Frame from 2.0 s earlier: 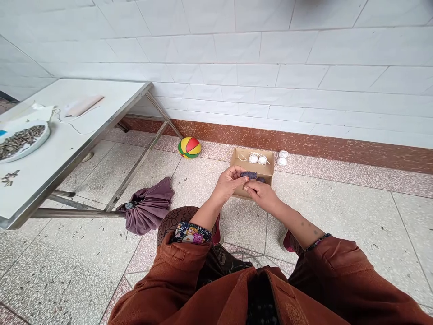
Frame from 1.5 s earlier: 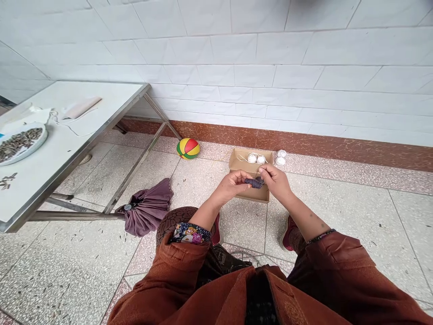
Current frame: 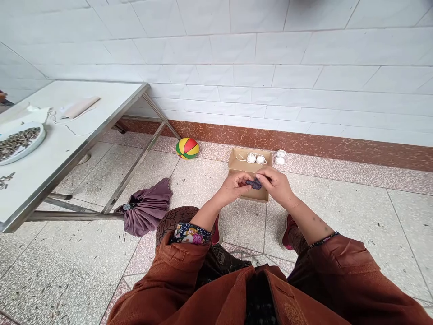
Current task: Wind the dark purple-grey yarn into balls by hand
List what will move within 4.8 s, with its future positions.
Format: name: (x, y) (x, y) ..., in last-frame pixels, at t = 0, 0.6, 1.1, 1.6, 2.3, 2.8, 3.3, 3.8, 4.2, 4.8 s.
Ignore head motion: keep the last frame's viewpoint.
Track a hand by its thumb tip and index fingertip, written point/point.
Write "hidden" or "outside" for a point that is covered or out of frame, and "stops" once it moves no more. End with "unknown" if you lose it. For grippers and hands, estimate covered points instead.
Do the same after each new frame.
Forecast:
small oblong bundle of dark purple-grey yarn: (254, 183) (249, 177) (246, 176) (251, 178) (254, 182) (253, 191) (246, 184) (239, 192) (227, 196) (236, 196)
left hand: (254, 189)/(252, 183) (246, 181)/(247, 173) (245, 180)/(245, 173) (248, 181)/(251, 171) (251, 185)/(249, 178) (252, 196)/(249, 189) (245, 188)/(240, 180) (235, 197)/(235, 186) (228, 200)/(226, 189) (236, 201)/(237, 192)
right hand: (257, 175)/(254, 179) (251, 182)/(247, 182) (243, 194)/(241, 196) (251, 180)/(248, 184) (257, 174)/(255, 178) (256, 182)/(254, 184) (241, 203)/(240, 206) (243, 192)/(243, 196) (226, 205)/(225, 206) (238, 227)/(238, 229)

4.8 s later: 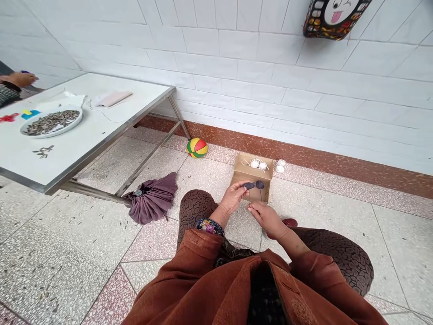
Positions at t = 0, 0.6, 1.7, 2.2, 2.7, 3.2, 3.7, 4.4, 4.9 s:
small oblong bundle of dark purple-grey yarn: (248, 185) (277, 193) (262, 206) (255, 204) (254, 203) (257, 204) (259, 210) (260, 210) (258, 206)
left hand: (248, 189)/(249, 183) (282, 197)/(278, 189) (266, 212)/(265, 194) (260, 210)/(258, 201) (258, 208)/(252, 200) (259, 211)/(254, 202) (260, 215)/(257, 208) (263, 217)/(260, 208) (260, 212)/(254, 204)
right hand: (249, 210)/(247, 213) (283, 182)/(279, 188) (271, 195)/(269, 197) (261, 217)/(258, 218) (255, 221)/(253, 224) (260, 208)/(257, 211) (267, 202)/(264, 205) (265, 207)/(260, 207) (256, 228)/(252, 229)

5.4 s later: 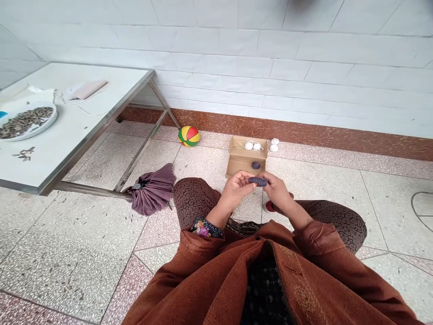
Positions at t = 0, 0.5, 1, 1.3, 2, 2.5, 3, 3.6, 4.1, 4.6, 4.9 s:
small oblong bundle of dark purple-grey yarn: (258, 181) (256, 186) (249, 181) (258, 189) (258, 190) (249, 182) (249, 182) (256, 186) (253, 187) (246, 181) (257, 192)
left hand: (258, 185)/(253, 179) (257, 191)/(253, 185) (250, 185)/(244, 176) (257, 194)/(252, 180) (257, 195)/(252, 181) (249, 188)/(243, 175) (251, 186)/(245, 174) (256, 192)/(257, 180) (254, 192)/(252, 182) (248, 186)/(247, 178) (257, 198)/(255, 180)
right hand: (258, 178)/(255, 183) (258, 178)/(255, 180) (249, 201)/(248, 205) (260, 175)/(258, 179) (260, 175)/(257, 179) (252, 194)/(249, 198) (250, 194)/(248, 198) (254, 187)/(252, 192) (258, 181)/(255, 184) (250, 203)/(249, 206) (259, 181)/(256, 184)

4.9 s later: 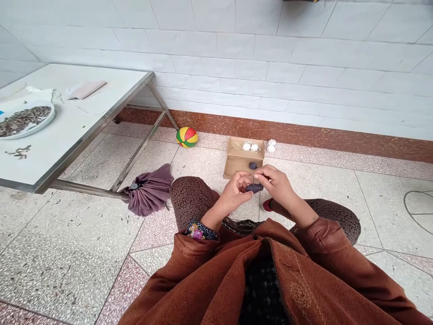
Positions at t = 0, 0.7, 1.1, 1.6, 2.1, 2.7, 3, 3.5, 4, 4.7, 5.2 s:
small oblong bundle of dark purple-grey yarn: (254, 188) (252, 187) (246, 180) (246, 184) (250, 182) (251, 182) (243, 178) (246, 181) (251, 188) (246, 185) (247, 188)
left hand: (254, 194)/(251, 176) (254, 193)/(253, 185) (248, 186)/(247, 175) (254, 190)/(254, 182) (253, 190)/(251, 177) (253, 189)/(247, 181) (246, 184)/(239, 179) (249, 189)/(241, 181) (253, 195)/(247, 187) (248, 192)/(241, 185) (249, 195)/(243, 177)
right hand: (255, 177)/(253, 181) (255, 178)/(252, 181) (248, 196)/(247, 200) (250, 185)/(246, 188) (253, 182)/(251, 187) (253, 171)/(252, 176) (244, 204)/(243, 208) (249, 188)/(248, 193) (251, 172)/(250, 176) (249, 180)/(247, 185) (249, 176)/(247, 179)

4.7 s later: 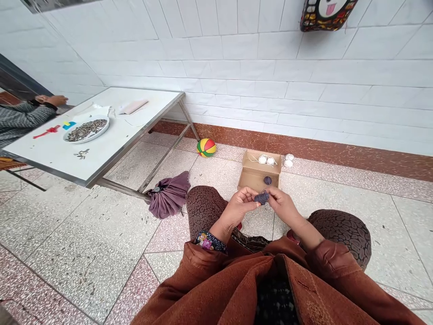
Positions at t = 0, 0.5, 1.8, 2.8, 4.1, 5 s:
left hand: (263, 205)/(256, 198) (264, 209)/(259, 190) (265, 212)/(262, 192) (259, 204)/(255, 188) (259, 207)/(257, 187) (261, 201)/(259, 195)
right hand: (264, 193)/(262, 198) (264, 189)/(262, 192) (266, 190)/(264, 193) (258, 217)/(256, 220) (260, 216)/(257, 219) (260, 211)/(258, 214)

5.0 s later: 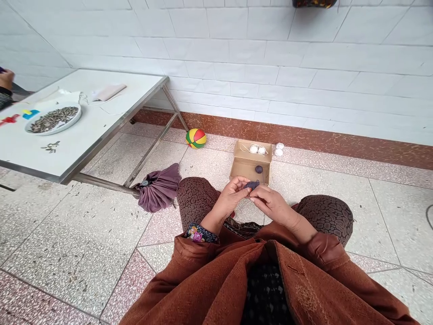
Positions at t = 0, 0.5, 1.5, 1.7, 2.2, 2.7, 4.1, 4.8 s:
small oblong bundle of dark purple-grey yarn: (252, 185) (250, 189) (247, 185) (253, 191) (243, 175) (247, 149) (254, 156) (257, 159)
left hand: (252, 189)/(250, 184) (256, 194)/(254, 187) (250, 191)/(245, 184) (254, 197)/(249, 188) (247, 180)/(241, 173) (248, 153)/(242, 146) (253, 159)/(250, 154) (256, 163)/(254, 157)
right hand: (251, 199)/(249, 201) (256, 190)/(254, 191) (252, 193)/(248, 193) (254, 178)/(252, 181) (248, 188)/(244, 189) (247, 165)/(245, 169) (256, 148)/(254, 152) (260, 143)/(258, 147)

